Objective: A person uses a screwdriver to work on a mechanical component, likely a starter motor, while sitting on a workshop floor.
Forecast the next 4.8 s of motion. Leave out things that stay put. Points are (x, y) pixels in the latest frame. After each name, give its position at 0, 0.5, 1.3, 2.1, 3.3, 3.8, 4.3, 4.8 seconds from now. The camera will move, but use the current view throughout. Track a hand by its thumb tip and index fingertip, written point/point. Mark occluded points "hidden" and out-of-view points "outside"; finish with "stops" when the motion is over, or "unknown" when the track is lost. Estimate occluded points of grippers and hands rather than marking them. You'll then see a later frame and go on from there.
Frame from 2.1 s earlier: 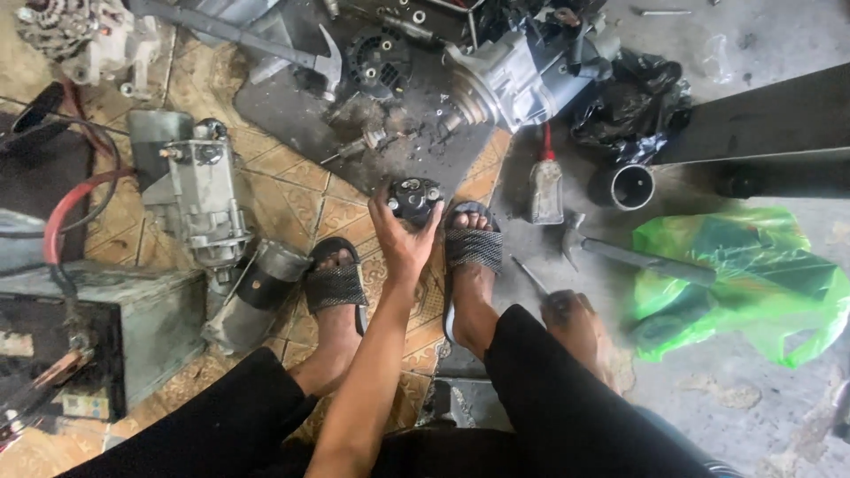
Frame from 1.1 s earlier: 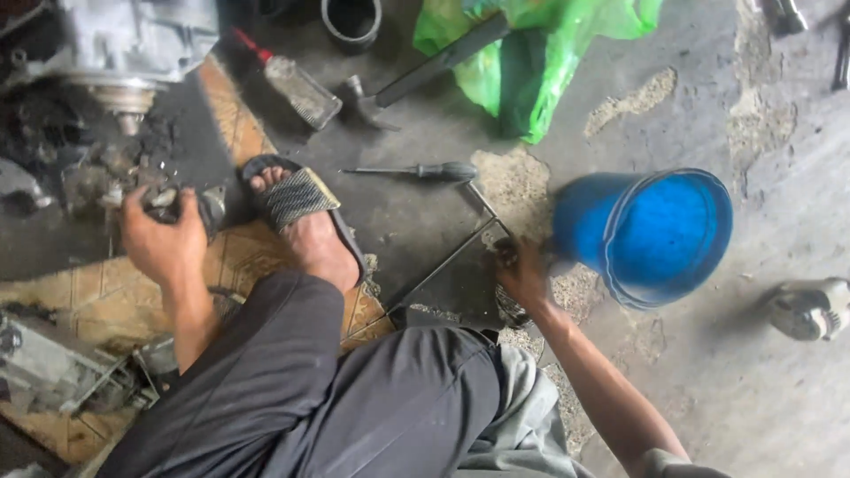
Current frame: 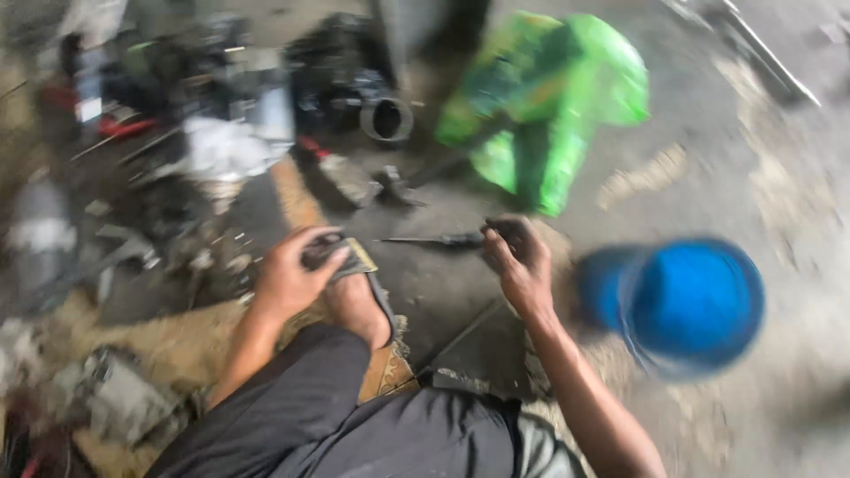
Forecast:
black cylindrical starter solenoid: (270, 287) (270, 287) (270, 287) (270, 287) (270, 287) (270, 287) (270, 287) (290, 311)
small flat metal blade: hidden hidden hidden hidden hidden (229, 243) (286, 265) (330, 281)
left hand: (347, 254)/(340, 233) (310, 238)/(304, 228) (252, 289)/(257, 277) (251, 283)/(256, 280) unknown
right hand: (487, 234)/(489, 224) (381, 244)/(380, 235) (344, 284)/(338, 275) (314, 284)/(317, 278) unknown

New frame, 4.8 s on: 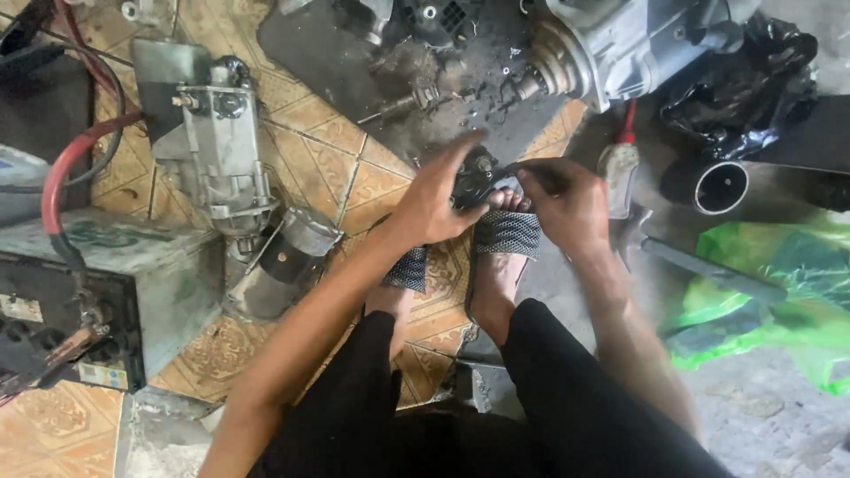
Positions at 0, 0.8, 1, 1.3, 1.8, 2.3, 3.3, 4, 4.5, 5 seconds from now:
black cylindrical starter solenoid: (473, 178) (471, 172) (470, 172) (471, 172) (470, 172) (469, 172) (470, 170) (471, 164) (493, 158) (478, 156)
small flat metal blade: (507, 171) (505, 170) (499, 171) (500, 169) (503, 167) (501, 173) (496, 179) (499, 166) (521, 149) (501, 137)
left hand: (485, 207)/(486, 140) (487, 191)/(472, 132) (488, 191)/(467, 128) (487, 191)/(463, 126) (490, 191)/(463, 126) (489, 195)/(467, 129) (485, 197)/(470, 127) (488, 195)/(473, 120) (515, 176)/(514, 121) (492, 150)/(498, 128)
right hand: (520, 183)/(525, 170) (497, 174)/(498, 165) (494, 176)/(495, 168) (499, 171)/(498, 164) (503, 169)/(501, 161) (506, 168)/(503, 163) (501, 164)/(492, 163) (493, 168)/(497, 166) (520, 145)/(521, 147) (507, 141)/(505, 146)

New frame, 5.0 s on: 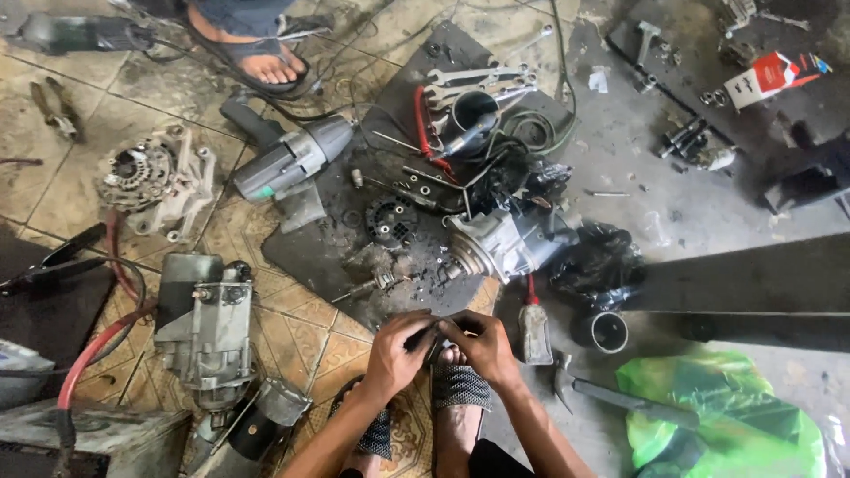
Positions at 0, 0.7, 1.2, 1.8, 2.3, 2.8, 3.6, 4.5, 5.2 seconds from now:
left hand: (434, 335)/(436, 319) (384, 313)/(373, 308) (374, 326)/(366, 323) (426, 367)/(420, 323) stops

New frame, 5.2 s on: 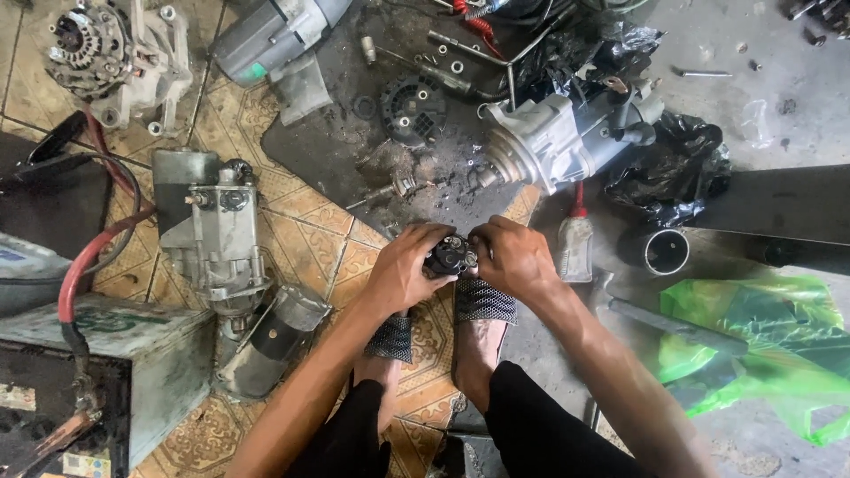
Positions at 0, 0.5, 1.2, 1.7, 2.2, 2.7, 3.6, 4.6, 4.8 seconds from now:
black-handled screwdriver: (569, 353) (569, 353) (569, 353) (569, 353) (569, 353) (569, 353) (569, 353) (558, 296) (524, 283)
small flat metal blade: hidden hidden hidden hidden hidden (478, 249) (525, 294) stops
left hand: (452, 279)/(452, 231) (453, 282)/(456, 232) (454, 282)/(453, 232) (452, 282)/(453, 232) (451, 280)/(455, 230) (450, 279)/(453, 231) (446, 285)/(467, 242) (457, 292)/(456, 245) (457, 292)/(456, 245)
right hand: (479, 245)/(475, 237) (479, 246)/(475, 240) (475, 250)/(476, 244) (481, 250)/(480, 241) (476, 250)/(475, 245) (479, 243)/(477, 236) (550, 312)/(554, 303) (595, 310)/(595, 296) (544, 296)/(577, 273)

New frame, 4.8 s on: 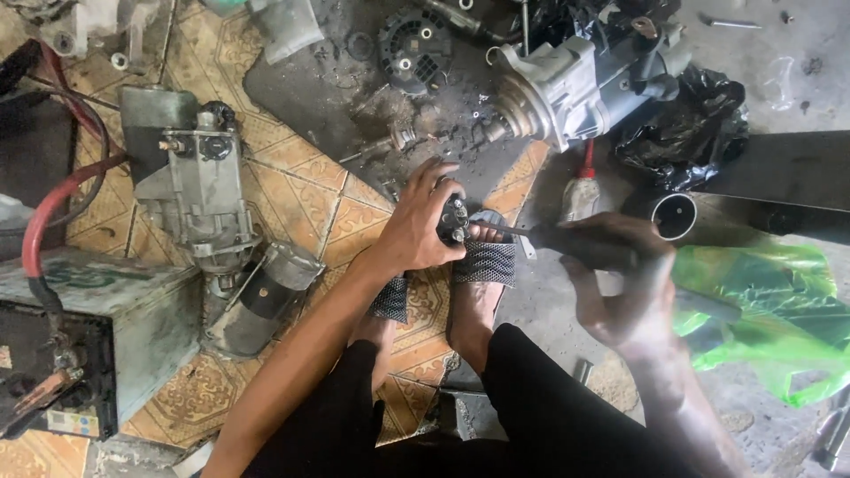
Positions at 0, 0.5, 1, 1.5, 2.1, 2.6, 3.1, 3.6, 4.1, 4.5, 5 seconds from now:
black-handled screwdriver: (555, 239) (528, 234) (523, 231) (507, 233) (495, 232) (483, 223) (493, 228) (486, 232) (483, 233) stops
right hand: (568, 253)/(613, 229) (533, 250)/(562, 218) (532, 247)/(561, 211) (505, 249)/(532, 213) (495, 263)/(544, 228) (527, 248)/(507, 209) (484, 281)/(466, 206) (517, 264)/(459, 217) (490, 272)/(459, 218) (511, 270)/(459, 225) (516, 258)/(448, 218)

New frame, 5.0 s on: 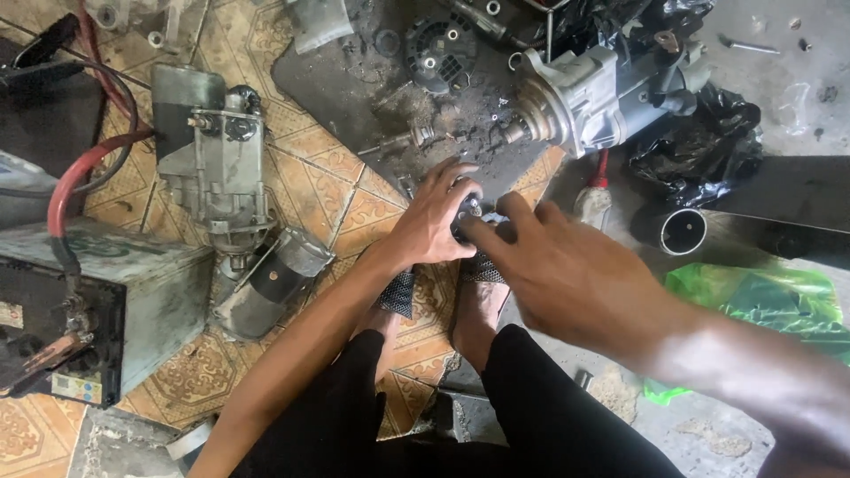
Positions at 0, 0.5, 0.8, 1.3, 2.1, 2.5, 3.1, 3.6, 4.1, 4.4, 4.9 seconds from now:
black-handled screwdriver: (502, 230) (495, 236) (499, 233) (500, 233) (572, 250) (584, 322) (569, 332) (553, 343) stops
small flat metal blade: (544, 250) (544, 250) (544, 250) (544, 250) (544, 250) (544, 250) (544, 250) (547, 254) (508, 229) (507, 228) (502, 220)
right hand: (540, 258)/(475, 214) (488, 270)/(459, 216) (505, 274)/(473, 225) (485, 272)/(477, 234) (611, 306)/(590, 237) (620, 294)/(622, 291) (532, 263)/(546, 257) (520, 243)/(528, 240) (491, 230)/(496, 225) (489, 233)/(496, 226) (497, 227)/(497, 222)

